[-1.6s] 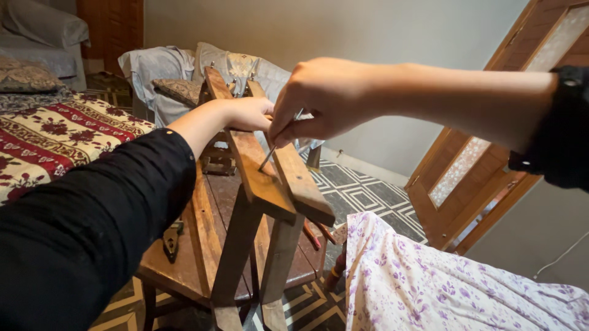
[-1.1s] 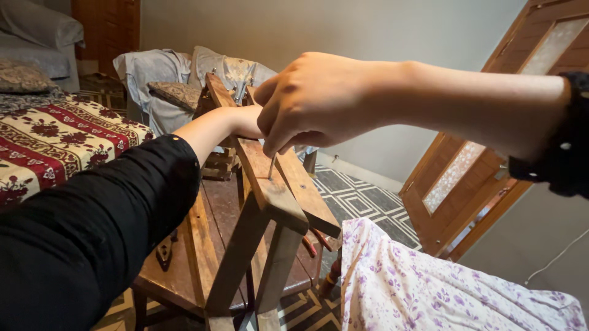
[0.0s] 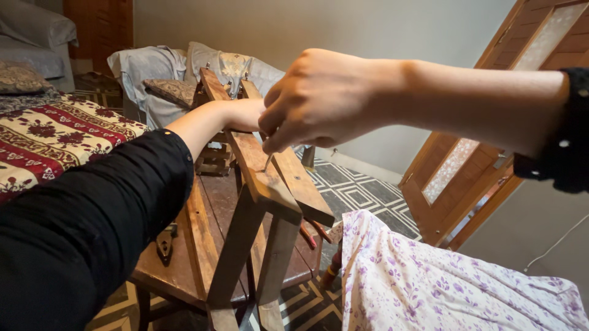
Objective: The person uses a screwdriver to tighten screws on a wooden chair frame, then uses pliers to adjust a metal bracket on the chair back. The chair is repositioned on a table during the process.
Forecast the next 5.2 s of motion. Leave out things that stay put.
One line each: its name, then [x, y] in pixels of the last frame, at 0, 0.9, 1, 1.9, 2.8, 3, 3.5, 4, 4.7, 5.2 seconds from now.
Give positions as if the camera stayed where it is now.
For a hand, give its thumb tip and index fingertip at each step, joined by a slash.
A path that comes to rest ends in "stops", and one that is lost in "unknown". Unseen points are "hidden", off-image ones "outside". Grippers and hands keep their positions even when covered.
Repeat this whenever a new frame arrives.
left hand: [277, 138]/[281, 129] [277, 139]/[281, 135] [277, 139]/[279, 133] [282, 141]/[288, 138] [277, 136]/[276, 133] [280, 136]/[286, 136] [281, 132]/[281, 131] [282, 126]/[279, 130] [278, 126]/[280, 129] [277, 133]/[278, 131]
right hand: [276, 142]/[267, 153] [288, 151]/[285, 158] [286, 152]/[278, 158] [282, 156]/[292, 158] [285, 148]/[288, 152] [284, 154]/[288, 162] [286, 154]/[295, 161] [284, 155]/[291, 163] [286, 152]/[286, 155] [284, 159]/[285, 164]

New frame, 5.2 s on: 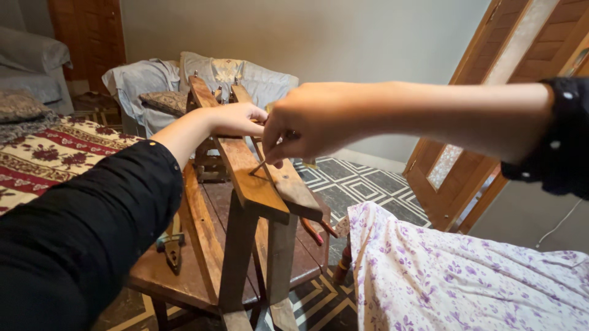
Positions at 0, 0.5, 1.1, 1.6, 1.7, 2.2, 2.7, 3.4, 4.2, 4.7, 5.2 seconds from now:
thin metal screwdriver: [261, 164] [267, 169] [270, 170] [267, 177] [269, 176] [344, 148] hidden hidden hidden hidden hidden
yellow-green handled pliers: [171, 243] [171, 243] [171, 243] [171, 243] [171, 243] [171, 243] [171, 243] [171, 243] [162, 234] [133, 181] [386, 203]
left hand: [270, 136]/[271, 135] [276, 135]/[274, 135] [278, 137]/[272, 138] [281, 137]/[272, 140] [281, 137]/[272, 139] [276, 134]/[275, 136] [273, 132]/[273, 132] [255, 100]/[262, 100] [177, 226]/[129, 219] [146, 184]/[119, 169] [349, 185]/[402, 147]
right hand: [274, 163]/[276, 168] [274, 169]/[286, 182] [287, 168]/[293, 169] [294, 197]/[301, 198] [290, 196]/[302, 196] [349, 171]/[342, 157] [319, 251]/[318, 247] [286, 230]/[276, 226] [360, 184]/[333, 184] [374, 184]/[354, 180] [439, 154]/[367, 170]

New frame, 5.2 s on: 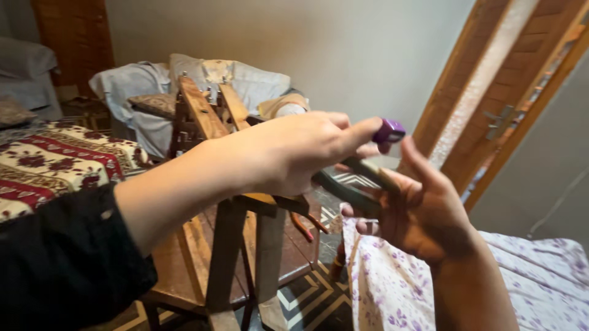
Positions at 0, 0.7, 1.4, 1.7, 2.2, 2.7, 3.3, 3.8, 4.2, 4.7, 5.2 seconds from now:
wooden folding chair frame: [230, 200] [230, 200] [222, 194] [221, 190] [229, 189] [235, 190] [231, 190] [231, 189] [231, 195] [222, 179] [191, 174]
yellow-green handled pliers: [359, 188] outside hidden hidden hidden outside hidden hidden hidden hidden hidden
red-handled pliers: [306, 224] [306, 224] [306, 224] [306, 224] [306, 224] [306, 224] [300, 207] [390, 301] hidden hidden hidden
left hand: [328, 175]/[379, 135] [328, 170]/[324, 132] [274, 154]/[256, 133] [270, 142]/[263, 149] [277, 144]/[264, 155] [291, 152]/[265, 145] [279, 150]/[261, 142] [284, 150]/[260, 118] [267, 145]/[203, 90] [238, 119]/[213, 119] [206, 127]/[195, 129]
right hand: [414, 141]/[347, 160] outside [366, 293]/[361, 286] [265, 237]/[275, 235] [311, 251]/[308, 255] outside [308, 228]/[311, 210] [393, 308]/[399, 329] [425, 301]/[420, 315] [256, 158]/[239, 165] [162, 164]/[164, 175]

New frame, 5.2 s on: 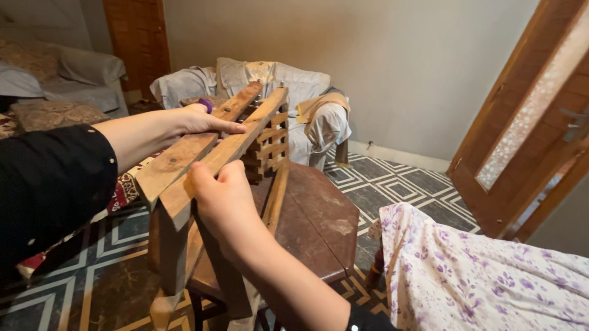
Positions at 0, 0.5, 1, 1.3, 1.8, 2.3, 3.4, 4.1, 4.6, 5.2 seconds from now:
wooden folding chair frame: [225, 175] [218, 178] [216, 180] [217, 179] [227, 187] [224, 190] [254, 200] [209, 170] [208, 176] [230, 163]
red-handled pliers: hidden hidden hidden hidden hidden hidden outside [527, 326] outside [489, 190]
left hand: [241, 129]/[232, 131] [236, 131]/[218, 115] [234, 145]/[215, 112] [228, 148]/[221, 116] [209, 155]/[236, 115] [178, 158]/[225, 119] [265, 127]/[246, 137] [190, 75]/[187, 92] [191, 68]/[184, 88] [209, 76]/[192, 97]
right hand: [195, 166]/[198, 177] [138, 156]/[173, 159] [109, 188]/[149, 187] [162, 220]/[187, 180] [342, 219]/[349, 209] [349, 225]/[363, 219] [387, 281]/[383, 275] outside outside [530, 195]/[477, 173]

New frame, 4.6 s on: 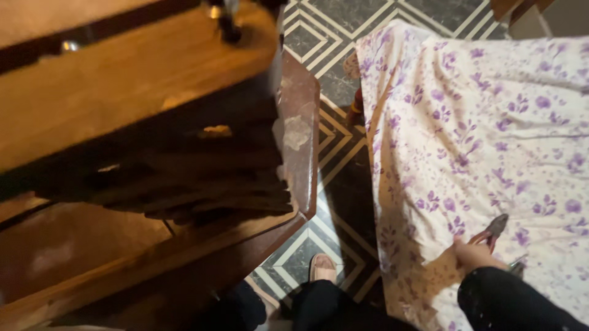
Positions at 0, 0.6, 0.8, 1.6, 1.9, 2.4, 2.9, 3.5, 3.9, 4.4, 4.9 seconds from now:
wooden folding chair frame: [129, 156] [157, 140] [168, 151] [166, 174] [162, 177] [162, 182] stops
red-handled pliers: [486, 237] [425, 167] [407, 153] [385, 174] [338, 152] [322, 151] [322, 150] [325, 179] [299, 175] [241, 84] [215, 119]
left hand: [89, 13]/[82, 42] [116, 28]/[94, 54] [135, 69]/[105, 83] [190, 105]/[163, 109] [189, 109]/[167, 109] [187, 109]/[166, 104] [189, 119]/[162, 103] [193, 131]/[164, 99] [197, 133]/[175, 102] [198, 134]/[179, 101] [198, 131]/[181, 104]
right hand: [488, 230]/[494, 223] [453, 169]/[411, 149] [470, 142]/[434, 169] [395, 168]/[382, 182] [369, 148]/[355, 167] [360, 147]/[366, 168] [359, 147]/[367, 171] [355, 185]/[336, 176] [316, 191]/[297, 176] [252, 139]/[263, 118] [241, 161]/[244, 147]

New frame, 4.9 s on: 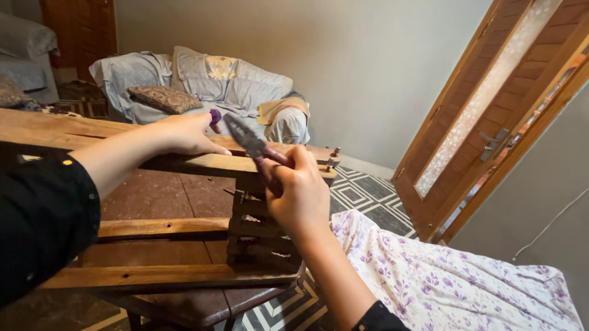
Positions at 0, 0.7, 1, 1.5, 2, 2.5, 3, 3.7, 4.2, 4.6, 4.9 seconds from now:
wooden folding chair frame: [193, 202] [199, 196] stops
red-handled pliers: [261, 154] [267, 183] [297, 195] [395, 248] [363, 232] [359, 232] [370, 229] [345, 219] [380, 226] [341, 215] [358, 221]
left hand: [228, 155]/[215, 130] [202, 124]/[184, 102] [192, 131]/[181, 97] [190, 127]/[185, 104] [187, 131]/[184, 109] [186, 129]/[185, 108] [188, 130]/[187, 109] stops
right hand: [266, 186]/[270, 173] [271, 206]/[279, 200] [285, 215]/[290, 212] [395, 238]/[381, 237] [369, 256]/[351, 207] [372, 215]/[328, 211] [388, 216]/[357, 224] [362, 196]/[350, 211] [399, 203]/[359, 216] [360, 191]/[354, 214] [365, 203]/[348, 209]

